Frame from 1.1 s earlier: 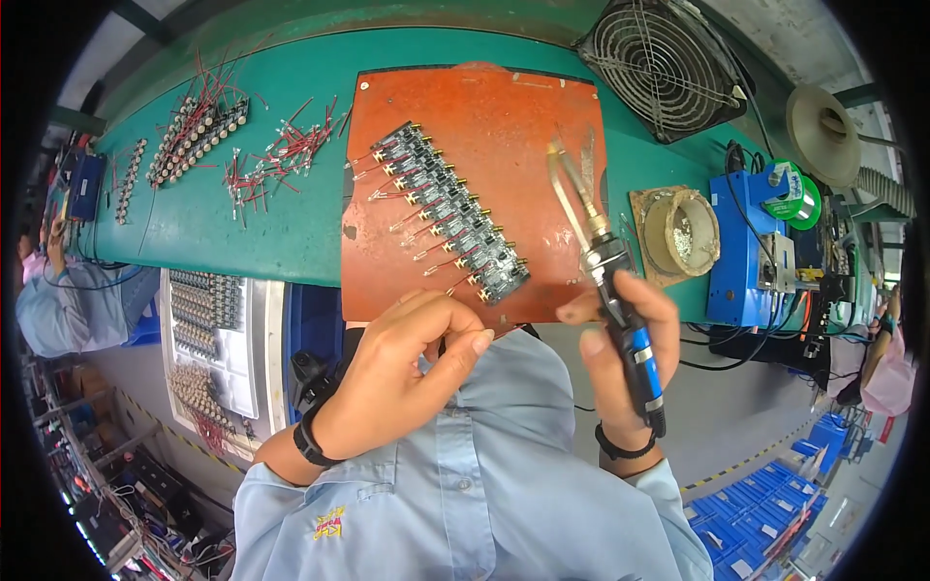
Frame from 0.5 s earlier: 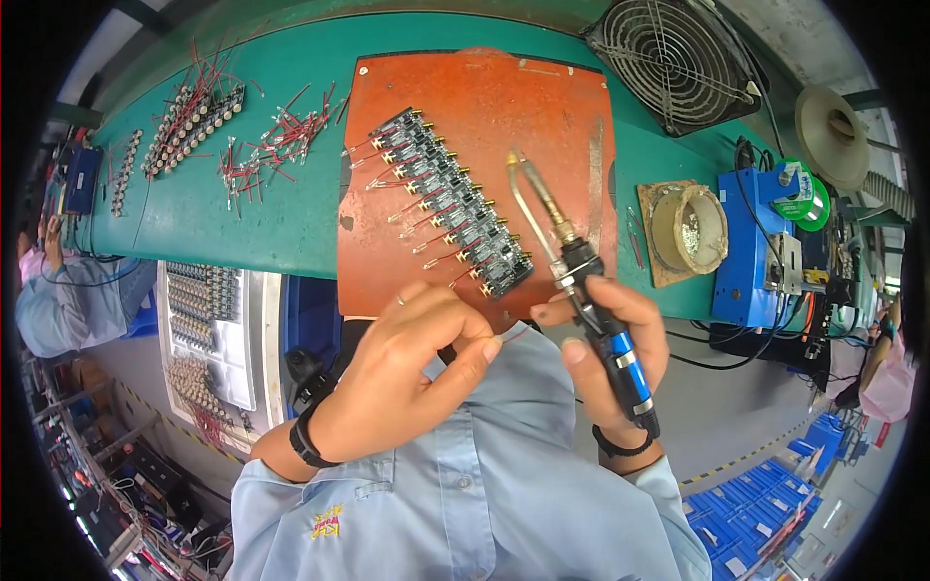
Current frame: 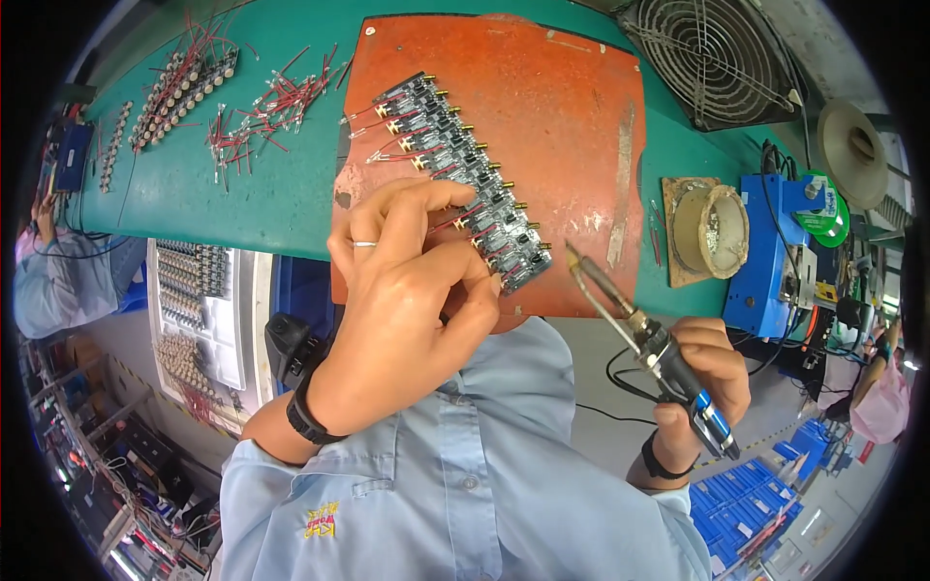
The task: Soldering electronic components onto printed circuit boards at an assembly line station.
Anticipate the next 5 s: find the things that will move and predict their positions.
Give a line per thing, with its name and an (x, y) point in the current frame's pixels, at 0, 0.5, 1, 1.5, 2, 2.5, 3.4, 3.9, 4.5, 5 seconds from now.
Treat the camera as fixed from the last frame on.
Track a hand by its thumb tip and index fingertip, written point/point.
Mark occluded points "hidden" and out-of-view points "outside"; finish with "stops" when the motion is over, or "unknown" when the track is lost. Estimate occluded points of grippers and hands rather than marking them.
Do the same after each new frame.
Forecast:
black and blue soldering iron: (658, 353) (625, 354) (622, 356) (624, 354) (679, 339) (705, 309) (667, 252) stops
circuit board strip with red wires: (464, 182) (464, 179) (463, 180) (462, 179) (462, 180) (466, 180) (471, 214) stops
left hand: (475, 287)/(462, 293) (476, 288)/(465, 292) (477, 287)/(466, 292) (477, 285)/(466, 290) (476, 286)/(468, 292) (499, 312)/(482, 220) (485, 346)/(523, 216) (488, 355)/(524, 215) (462, 323)/(461, 296) (466, 321)/(461, 301)
right hand: (645, 412)/(689, 347) (617, 415)/(653, 354) (612, 420)/(653, 358) (616, 420)/(657, 353) (661, 415)/(700, 346) (716, 374)/(720, 312) (670, 305)/(679, 254) (666, 300)/(678, 249) (672, 302)/(684, 249) (677, 304)/(688, 249)

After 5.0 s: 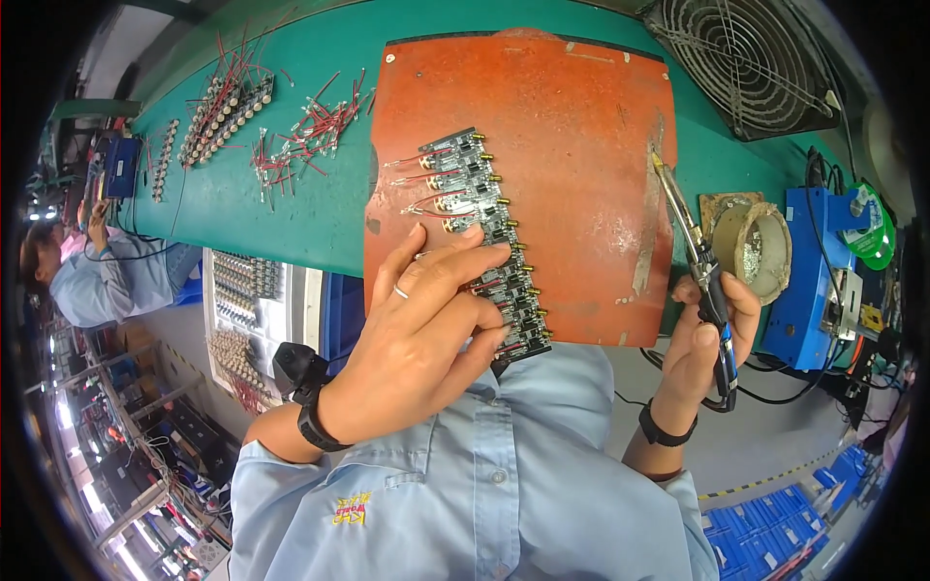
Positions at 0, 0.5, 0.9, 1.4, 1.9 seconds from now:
left hand: (492, 341)/(485, 323) (510, 364)/(523, 301) (504, 366)/(521, 298) (497, 357)/(513, 293) unknown
right hand: (706, 333)/(725, 272) (702, 335)/(720, 276) (697, 335)/(715, 277) (695, 337)/(713, 279) (682, 313)/(698, 267)

